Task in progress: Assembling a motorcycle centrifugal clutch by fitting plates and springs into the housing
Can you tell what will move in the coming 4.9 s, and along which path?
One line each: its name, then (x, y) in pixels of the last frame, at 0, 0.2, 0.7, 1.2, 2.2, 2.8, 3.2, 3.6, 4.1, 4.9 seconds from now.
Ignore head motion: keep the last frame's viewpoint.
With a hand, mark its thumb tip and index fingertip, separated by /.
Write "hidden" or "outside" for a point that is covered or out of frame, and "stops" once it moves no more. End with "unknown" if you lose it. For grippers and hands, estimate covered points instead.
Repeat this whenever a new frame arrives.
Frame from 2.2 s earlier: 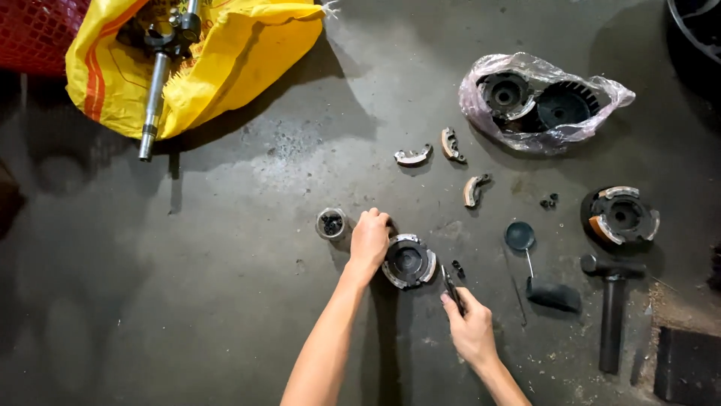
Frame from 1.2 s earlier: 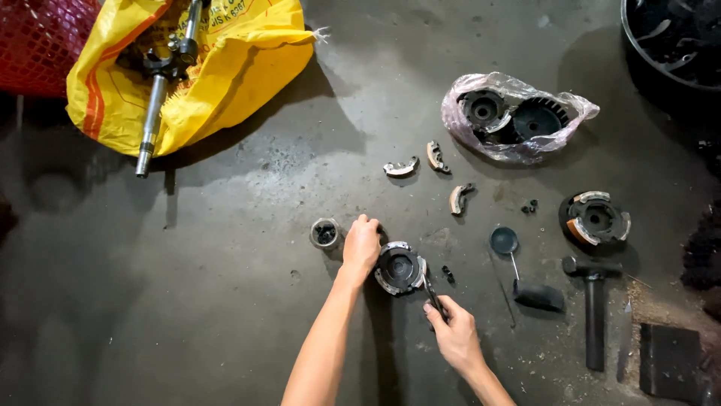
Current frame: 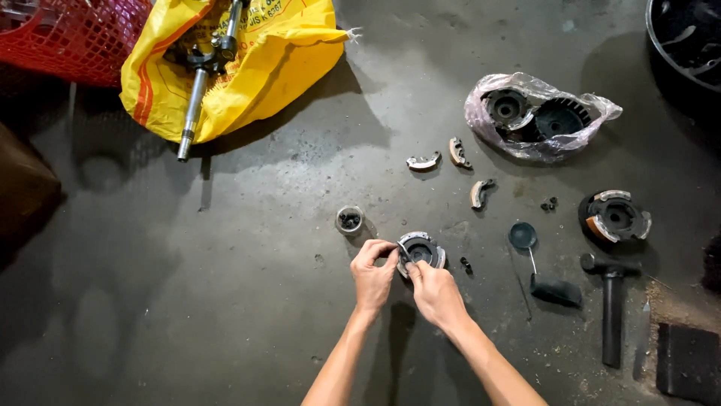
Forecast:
round clutch assembly with silver shoes: (420, 255) (420, 255) (420, 255) (410, 238) (417, 237) stops
black-handled pliers: (410, 262) (407, 262) (439, 257) (449, 267) (434, 271) (441, 270) (443, 273) (437, 274) stops
left hand: (397, 251)/(397, 248) (396, 252)/(395, 250) (361, 258)/(363, 258) (403, 278)/(417, 227) (411, 268)/(412, 220) (361, 248)/(359, 244) (375, 239)/(372, 236) (378, 246)/(374, 242) (381, 250)/(384, 245) (422, 261)/(418, 260)
right hand: (411, 266)/(414, 283) (409, 266)/(415, 284) (438, 263)/(434, 273) (448, 279)/(446, 287) (433, 282)/(437, 294) (436, 276)/(445, 297) (437, 278)/(446, 299) (432, 280)/(440, 299) (426, 280)/(432, 302) (432, 285)/(435, 302)

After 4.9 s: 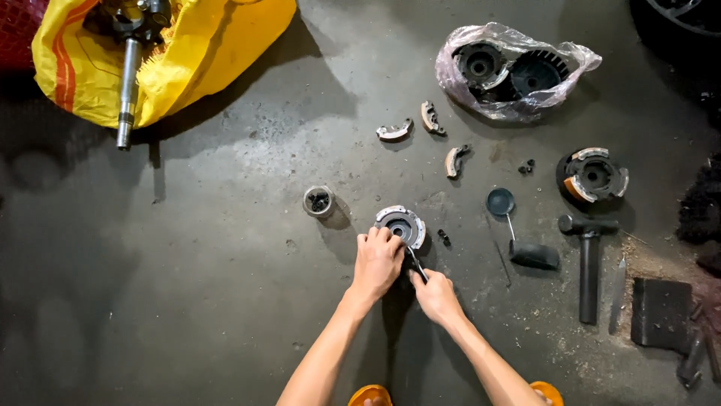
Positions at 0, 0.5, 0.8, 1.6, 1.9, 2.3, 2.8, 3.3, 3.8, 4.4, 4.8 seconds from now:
round clutch assembly with silver shoes: (399, 230) (399, 229) (398, 231) (393, 228) (385, 224) (380, 216) (385, 227) (424, 287) stops
black-handled pliers: (417, 265) (421, 266) (424, 271) (442, 261) (438, 260) (439, 260) (432, 255) (430, 276) (443, 288) (415, 261) (412, 256)
left hand: (403, 251)/(398, 249) (407, 256)/(408, 251) (407, 256)/(405, 252) (402, 260)/(409, 254) (401, 259)/(406, 252) (402, 256)/(405, 251) (398, 255)/(398, 249) (368, 232)/(371, 221) (377, 226)/(375, 221) (400, 247)/(400, 246) (402, 253)/(399, 246)
right hand: (414, 274)/(417, 291) (418, 274)/(422, 292) (424, 283)/(433, 296) (433, 255)/(443, 255) (425, 264)/(441, 264) (425, 253)/(444, 253) (432, 254)/(438, 264) (430, 288)/(428, 277) (435, 303)/(432, 307) (420, 266)/(425, 287) (414, 264)/(425, 279)

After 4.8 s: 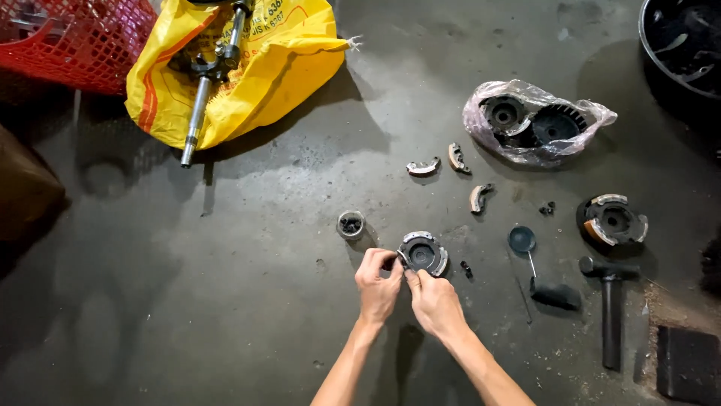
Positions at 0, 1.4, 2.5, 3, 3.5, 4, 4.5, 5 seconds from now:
black-handled pliers: (409, 270) (446, 304) (443, 289) stops
left hand: (399, 263)/(397, 256) (412, 278)/(420, 235) (371, 270)/(372, 266) (383, 270)/(379, 267) (394, 280)/(389, 271) (420, 273)/(423, 268) (424, 269)/(423, 271) (430, 282)/(429, 276)
right hand: (410, 276)/(420, 292) (447, 314)/(450, 333) (438, 299)/(445, 317) (436, 301)/(444, 319) (437, 299)/(444, 318) (438, 301)/(444, 317) (441, 303)/(444, 317) (444, 301)/(449, 317)

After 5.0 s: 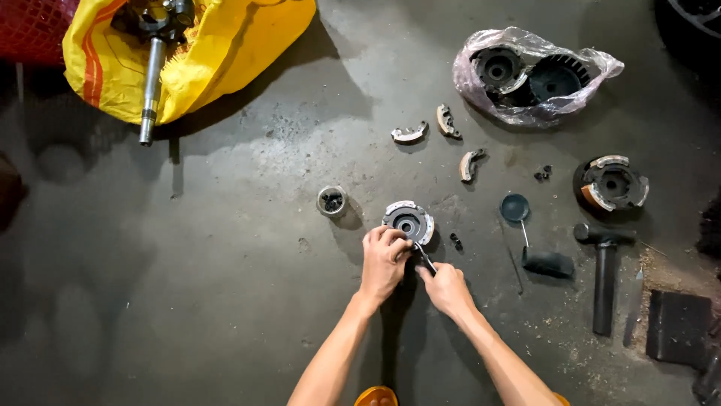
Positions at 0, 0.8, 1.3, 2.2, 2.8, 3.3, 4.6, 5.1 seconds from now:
round clutch assembly with silver shoes: (408, 226) (407, 228) (409, 231) (411, 236) (408, 237) (410, 237) (402, 228) (413, 199)
black-handled pliers: (426, 261) (446, 261) (446, 253) (449, 259) (447, 267) (443, 270) (481, 256) (511, 245)
left hand: (411, 252)/(411, 246) (404, 254)/(410, 248) (407, 258)/(413, 252) (409, 263)/(416, 257) (406, 265)/(412, 258) (403, 261)/(408, 258) (387, 251)/(393, 246) (374, 271)/(380, 253)
right hand: (425, 271)/(430, 287) (440, 253)/(452, 256) (432, 261)/(449, 261) (434, 264)/(453, 262) (434, 260)/(451, 269) (434, 263)/(448, 273) (451, 248)/(466, 227) (398, 222)/(413, 177)

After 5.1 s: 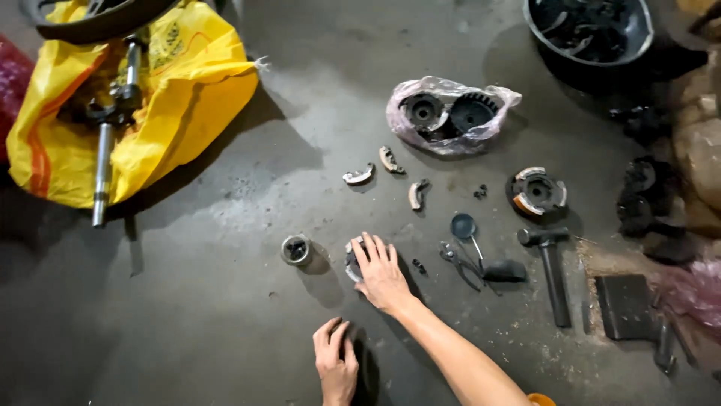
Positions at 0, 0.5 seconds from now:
round clutch assembly with silver shoes: (365, 259) (354, 277)
left hand: (348, 343)/(348, 324) (369, 300)/(330, 266)
right hand: (359, 285)/(356, 240) (409, 295)/(410, 271)

